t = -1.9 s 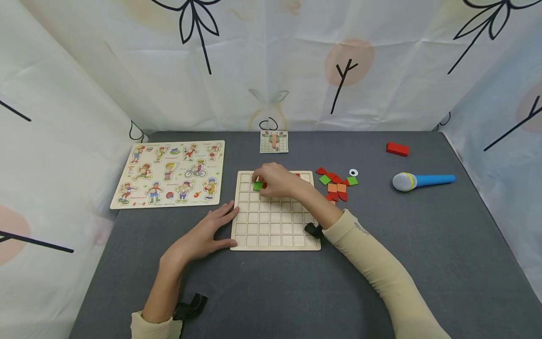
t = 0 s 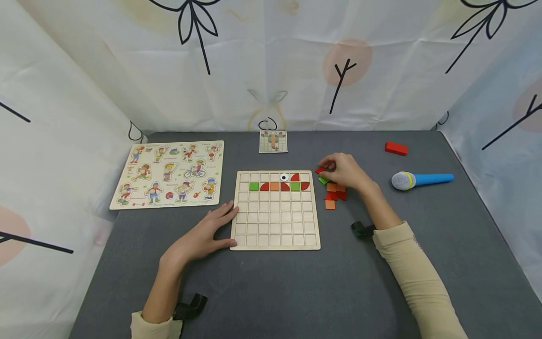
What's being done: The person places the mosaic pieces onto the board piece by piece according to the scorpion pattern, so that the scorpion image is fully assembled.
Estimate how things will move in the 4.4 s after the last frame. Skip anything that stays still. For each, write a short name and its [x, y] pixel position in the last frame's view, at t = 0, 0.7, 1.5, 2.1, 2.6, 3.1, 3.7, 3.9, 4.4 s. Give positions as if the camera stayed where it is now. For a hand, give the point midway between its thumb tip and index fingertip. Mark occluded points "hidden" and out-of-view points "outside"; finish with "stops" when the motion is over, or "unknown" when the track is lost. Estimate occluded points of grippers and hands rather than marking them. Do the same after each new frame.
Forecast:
red quarter-circle tile: [320, 170] [320, 169] [321, 164] [293, 166] [267, 174] [255, 176] stops
right hand: [320, 171] [320, 170] [319, 164] [291, 166] [264, 172] [251, 173] [250, 175] [251, 175] [270, 173]

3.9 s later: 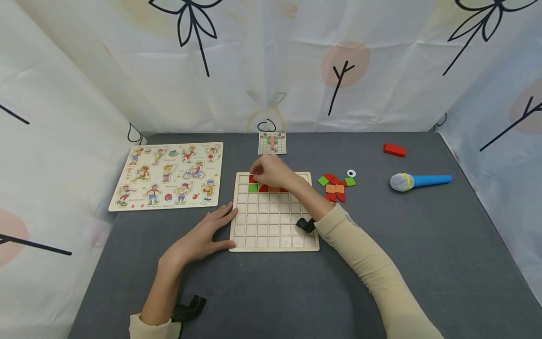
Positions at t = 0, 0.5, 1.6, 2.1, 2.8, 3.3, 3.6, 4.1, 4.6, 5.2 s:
red quarter-circle tile: [329, 177] [329, 177] [328, 176] [328, 174] [322, 175] [303, 179] [286, 182] [262, 186] [246, 187] [244, 187]
right hand: [250, 176] [269, 175] [327, 175] [327, 174] [322, 172] [301, 174] [285, 180] [261, 184] [244, 185] [240, 185]

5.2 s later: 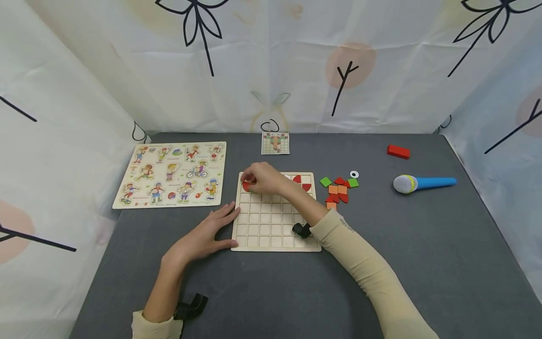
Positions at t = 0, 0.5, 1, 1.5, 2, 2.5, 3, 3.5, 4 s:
green square tile: [326, 182] [326, 182] [326, 182] [326, 182] [326, 182] [326, 182] [324, 180] [317, 181] [294, 189]
right hand: [243, 185] [241, 186] [243, 188] [259, 185] [294, 184] [320, 183] [324, 181] [316, 182] [294, 191]

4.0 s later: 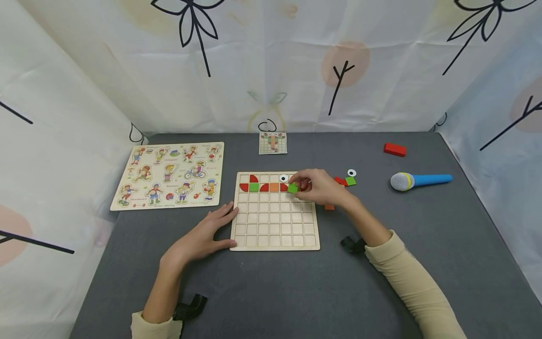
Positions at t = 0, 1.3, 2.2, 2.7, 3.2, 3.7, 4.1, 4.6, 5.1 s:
green square tile: [292, 188] [264, 197] stops
green square tile: [351, 181] [351, 181] [351, 181] [351, 181] [351, 182] [351, 182] [351, 183] [326, 188] [296, 194]
right hand: [292, 190] [263, 198] [291, 197] [322, 193] [349, 184] [350, 184] [350, 185] [325, 191] [293, 197]

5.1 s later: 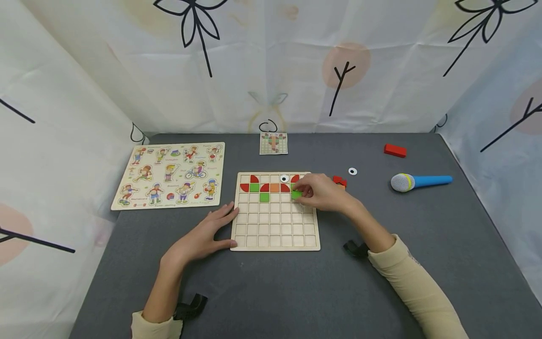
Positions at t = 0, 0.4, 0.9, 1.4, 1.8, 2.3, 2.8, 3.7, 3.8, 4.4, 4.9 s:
green square tile: [296, 194] [286, 197] stops
round white eye piece: [352, 171] [352, 171] [352, 171] [352, 171] [352, 171] [352, 171] [351, 171] [324, 175] [319, 176] [284, 178] [265, 177]
right hand: [294, 197] [283, 199] [284, 199] [296, 193] [323, 180] [348, 170] [350, 172] [321, 177] [316, 178] [280, 180] [261, 180]

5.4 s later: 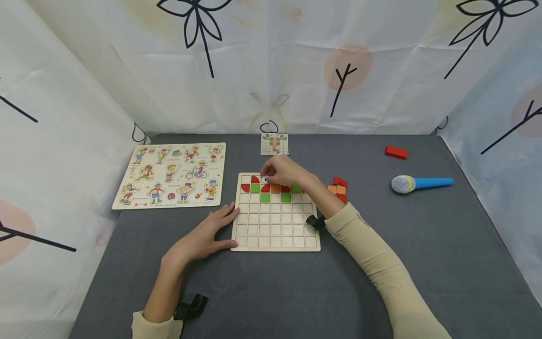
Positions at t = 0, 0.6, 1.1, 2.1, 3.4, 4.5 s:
right hand: [262, 179] [264, 179] [269, 182] [266, 185] [327, 179] [342, 200]

